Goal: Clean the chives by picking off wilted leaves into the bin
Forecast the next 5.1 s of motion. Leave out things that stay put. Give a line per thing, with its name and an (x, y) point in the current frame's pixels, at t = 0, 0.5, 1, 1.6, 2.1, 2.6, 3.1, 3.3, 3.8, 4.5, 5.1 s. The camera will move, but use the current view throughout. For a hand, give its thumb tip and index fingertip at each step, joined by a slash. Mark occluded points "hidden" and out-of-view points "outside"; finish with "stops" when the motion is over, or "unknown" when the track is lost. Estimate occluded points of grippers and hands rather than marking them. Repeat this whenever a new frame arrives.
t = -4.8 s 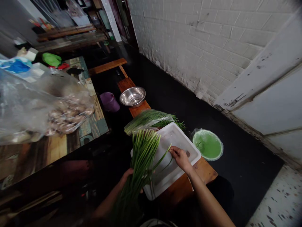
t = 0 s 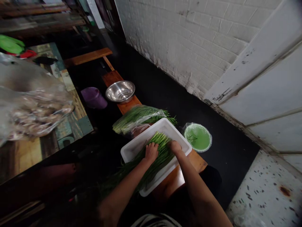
first bunch of chives: (152, 159) (152, 158) (151, 159) (152, 158) (157, 155) (152, 154) (156, 154) (156, 154) (150, 153) stops
left hand: (158, 151)/(158, 147) (155, 147)/(156, 142) (150, 147)/(150, 142) (153, 142)/(152, 139) (154, 147)/(157, 144) (149, 147)/(149, 142) (155, 152)/(158, 146) (155, 152)/(157, 146) (146, 134)/(147, 130) (125, 122)/(131, 118) (127, 122)/(131, 124)
right hand: (170, 145)/(169, 146) (166, 146)/(167, 148) (181, 132)/(178, 133) (169, 128)/(167, 127) (156, 130)/(155, 131) (161, 128)/(161, 129) (158, 133)/(158, 132) (161, 133)/(160, 133) (200, 129)/(199, 131) (138, 124)/(134, 123) (129, 128)/(126, 124)

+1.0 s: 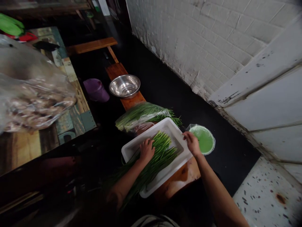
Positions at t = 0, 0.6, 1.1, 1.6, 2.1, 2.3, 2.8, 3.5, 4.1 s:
first bunch of chives: (153, 160) (155, 159) (160, 156) (155, 155) (159, 155) (159, 155) (153, 153) stops
left hand: (153, 147)/(154, 142) (156, 142)/(155, 138) (157, 148)/(160, 144) (152, 147)/(152, 142) (158, 153)/(161, 146) (158, 153)/(160, 146) (150, 134)/(151, 129) (129, 120)/(135, 116) (132, 120)/(135, 122)
right hand: (187, 135)/(184, 135) (175, 129)/(172, 129) (160, 129)/(159, 130) (166, 128)/(165, 129) (162, 133)/(162, 132) (165, 133)/(164, 134) (205, 133)/(204, 134) (143, 122)/(139, 121) (133, 126)/(129, 121)

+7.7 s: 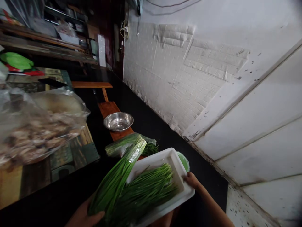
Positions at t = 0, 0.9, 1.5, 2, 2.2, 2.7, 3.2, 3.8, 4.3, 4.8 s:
second bunch of chives: (112, 186) (144, 175) (161, 170) (165, 163) (162, 161) (155, 160) (147, 165) (134, 169) (136, 168) (141, 179)
white plastic tray: hidden (151, 178) (161, 174) stops
clear plastic wrap strip: (136, 151) (154, 147) (164, 145) (166, 139) (164, 139) (165, 140) (170, 144) (175, 136) (160, 142) (169, 151)

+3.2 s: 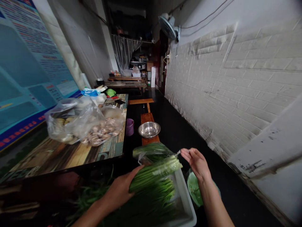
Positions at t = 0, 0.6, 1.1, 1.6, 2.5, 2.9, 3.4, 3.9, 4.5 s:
second bunch of chives: (145, 177) (136, 176) (134, 175) (139, 191) (132, 180) (132, 185) (132, 194) (137, 197) (142, 193)
clear plastic wrap strip: (172, 162) (181, 154) (168, 158) (171, 171) (178, 160) (175, 157) (161, 165) (165, 177) (170, 173)
left hand: (129, 191)/(143, 165) (120, 192)/(133, 170) (127, 195)/(135, 171) (119, 206)/(135, 179) (121, 205)/(131, 179) (118, 212)/(134, 183) (113, 221)/(134, 192) (115, 217)/(137, 191) (119, 212)/(136, 185)
right hand: (190, 152)/(190, 154) (209, 148)/(209, 150) (179, 157)/(181, 151) (172, 152)/(173, 158) (196, 155)/(195, 159) (188, 155)/(187, 150) (166, 162)/(163, 165) (163, 177)/(163, 180) (171, 169)/(172, 175)

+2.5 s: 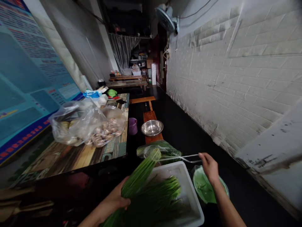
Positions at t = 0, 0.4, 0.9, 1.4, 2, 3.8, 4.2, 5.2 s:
second bunch of chives: (136, 180) (135, 185) (136, 194) (141, 197) (147, 192) (165, 187) (163, 190) (162, 192)
clear plastic wrap strip: (182, 158) (178, 155) (164, 164) (169, 176) (174, 172) hidden hidden hidden
left hand: (126, 205)/(134, 179) (123, 213)/(138, 183) (118, 222)/(138, 192) (119, 218)/(140, 191) (124, 212)/(140, 184) (156, 210)/(161, 202) (157, 213)/(160, 202) (156, 213)/(159, 192)
right hand: (201, 152)/(200, 157) (192, 153)/(191, 147) (169, 161)/(166, 164) (166, 176)/(166, 179) (175, 168)/(176, 174) (218, 189)/(216, 189) (193, 171)/(190, 170) (182, 181)/(188, 188)

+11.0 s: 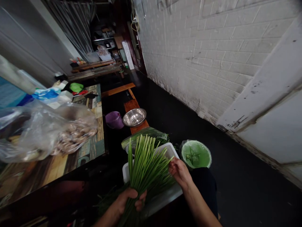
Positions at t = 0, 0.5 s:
right hand: (171, 160)/(173, 162) (186, 157)/(185, 156)

